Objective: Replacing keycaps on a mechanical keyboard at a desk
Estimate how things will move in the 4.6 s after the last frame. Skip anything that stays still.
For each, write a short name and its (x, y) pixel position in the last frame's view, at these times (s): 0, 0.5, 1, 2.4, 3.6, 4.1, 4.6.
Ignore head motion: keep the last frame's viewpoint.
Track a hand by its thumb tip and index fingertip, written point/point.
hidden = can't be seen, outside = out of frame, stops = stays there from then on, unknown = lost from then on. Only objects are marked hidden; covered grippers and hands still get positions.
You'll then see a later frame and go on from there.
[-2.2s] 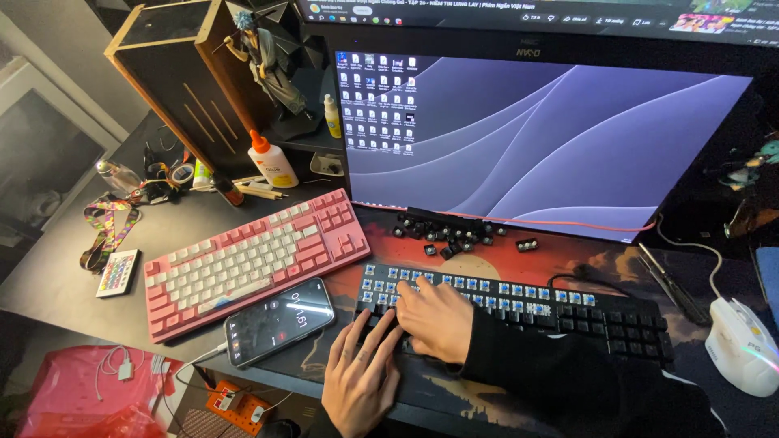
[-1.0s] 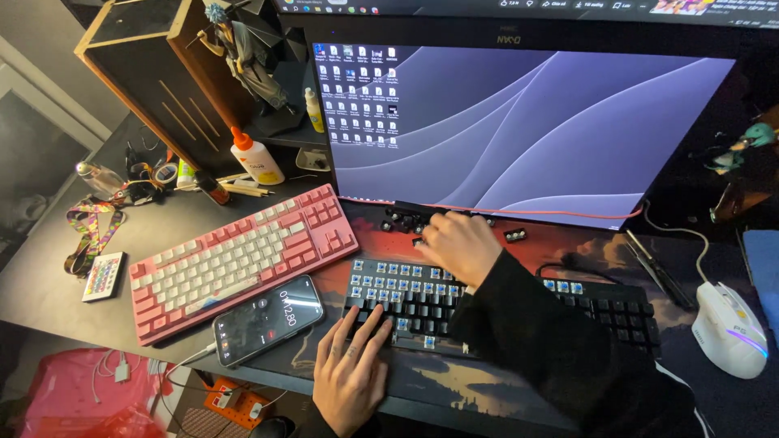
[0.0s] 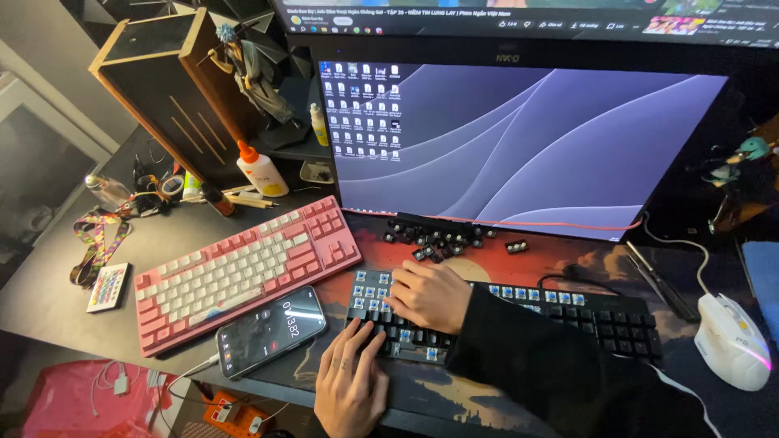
right hand: (383, 300)/(404, 297) (381, 299)/(401, 300) (403, 303)/(407, 291) (399, 309)/(415, 303) (426, 273)/(412, 251) (417, 319)/(438, 311) (419, 302)/(435, 299)

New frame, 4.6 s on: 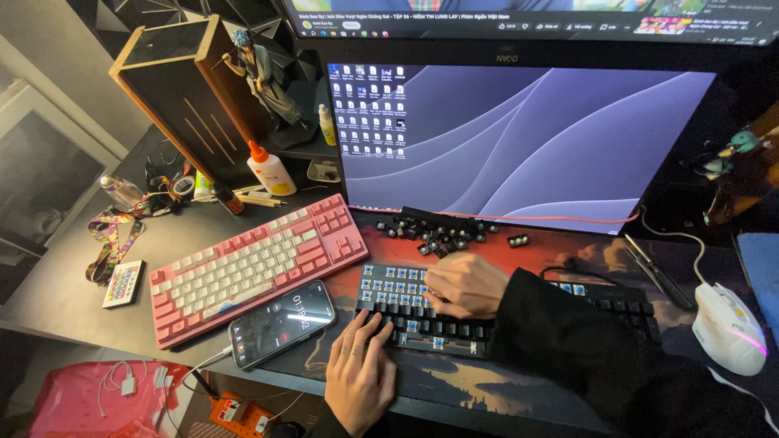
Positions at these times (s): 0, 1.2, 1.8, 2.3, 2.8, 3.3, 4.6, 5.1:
right hand: (424, 293)/(440, 290) (442, 267)/(435, 223) (451, 300)/(459, 298) (457, 287)/(455, 272) (459, 300)/(473, 298) (464, 302)/(474, 295) (480, 282)/(476, 267) (485, 302)/(501, 302)

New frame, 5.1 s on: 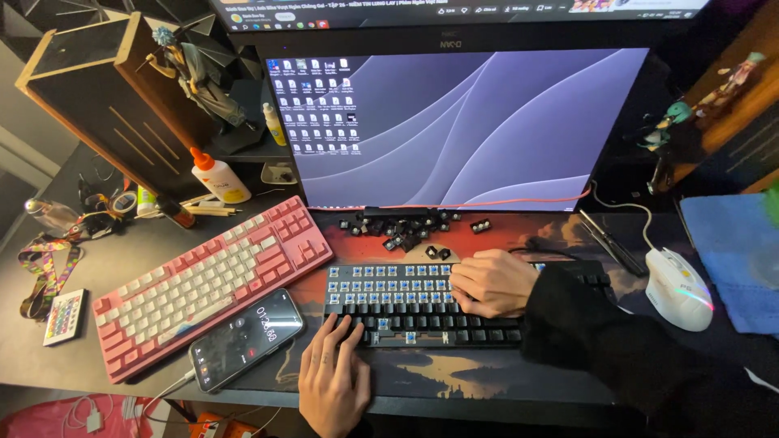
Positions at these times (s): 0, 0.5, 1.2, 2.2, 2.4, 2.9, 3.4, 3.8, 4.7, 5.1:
black Enter keycap: hidden (498, 296) hidden (507, 294) (502, 288) (502, 270) (462, 231) stops
left hand: (352, 354)/(361, 326) (350, 354)/(360, 327) (349, 354)/(362, 327) (353, 353)/(362, 328) (350, 355)/(362, 327) (350, 355)/(360, 328) (350, 364)/(359, 334) (345, 376)/(356, 354) (344, 389)/(351, 369) (341, 383)/(350, 368)
right hand: (454, 292)/(469, 290) (444, 246)/(437, 215) (469, 292)/(489, 290) (502, 311)/(494, 293) (506, 313)/(499, 291) (502, 293)/(502, 276) (342, 318)/(333, 307) (297, 340)/(313, 328) (299, 333)/(318, 328) (298, 332)/(317, 323)

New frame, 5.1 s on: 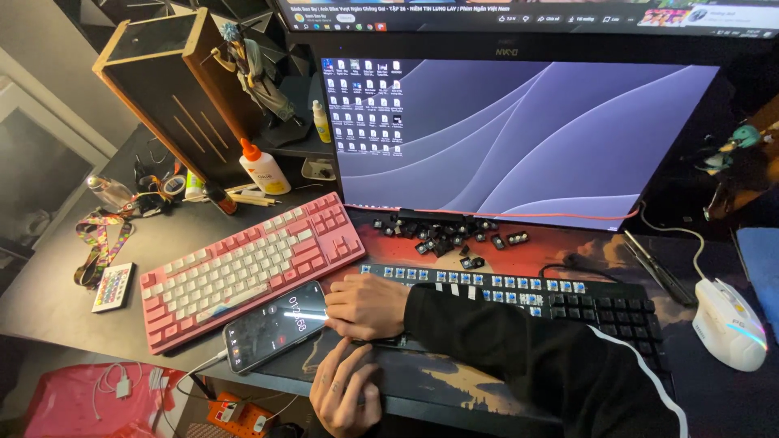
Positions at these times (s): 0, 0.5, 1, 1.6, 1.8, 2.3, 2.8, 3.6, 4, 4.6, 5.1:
right hand: (328, 326)/(345, 320) (330, 322)/(347, 322) (360, 232)/(380, 236) (366, 313)/(379, 304) (359, 316)/(374, 308) (377, 265)/(371, 239) (374, 316)/(389, 302) (367, 308)/(384, 302) (384, 265)/(382, 249) (378, 313)/(398, 303) (395, 266)/(394, 247)

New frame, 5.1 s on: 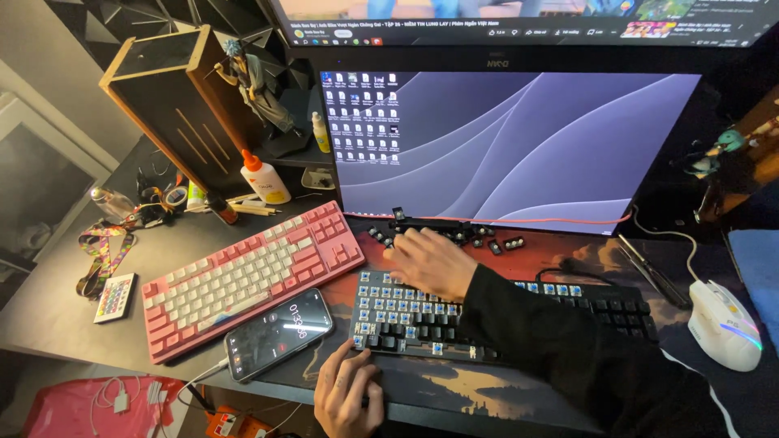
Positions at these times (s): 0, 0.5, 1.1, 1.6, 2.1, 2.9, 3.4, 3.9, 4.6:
right hand: (395, 274)/(394, 255) (392, 325)/(413, 312) (391, 319)/(411, 312) (403, 320)/(413, 311) (402, 321)/(423, 311) (416, 268)/(417, 241) (423, 323)/(442, 315) (423, 314)/(439, 316) (402, 340)/(420, 324)

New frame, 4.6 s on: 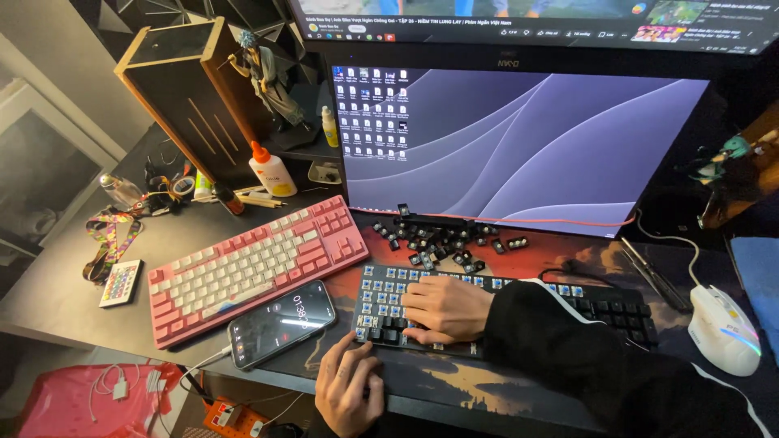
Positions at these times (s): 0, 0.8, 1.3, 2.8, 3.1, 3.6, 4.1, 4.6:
right hand: (404, 334)/(421, 318) (398, 307)/(389, 290) (363, 324)/(379, 314) (385, 333)/(375, 314) (371, 343)/(382, 325) (375, 333)/(378, 331) (423, 263)/(397, 247) (408, 346)/(390, 336)

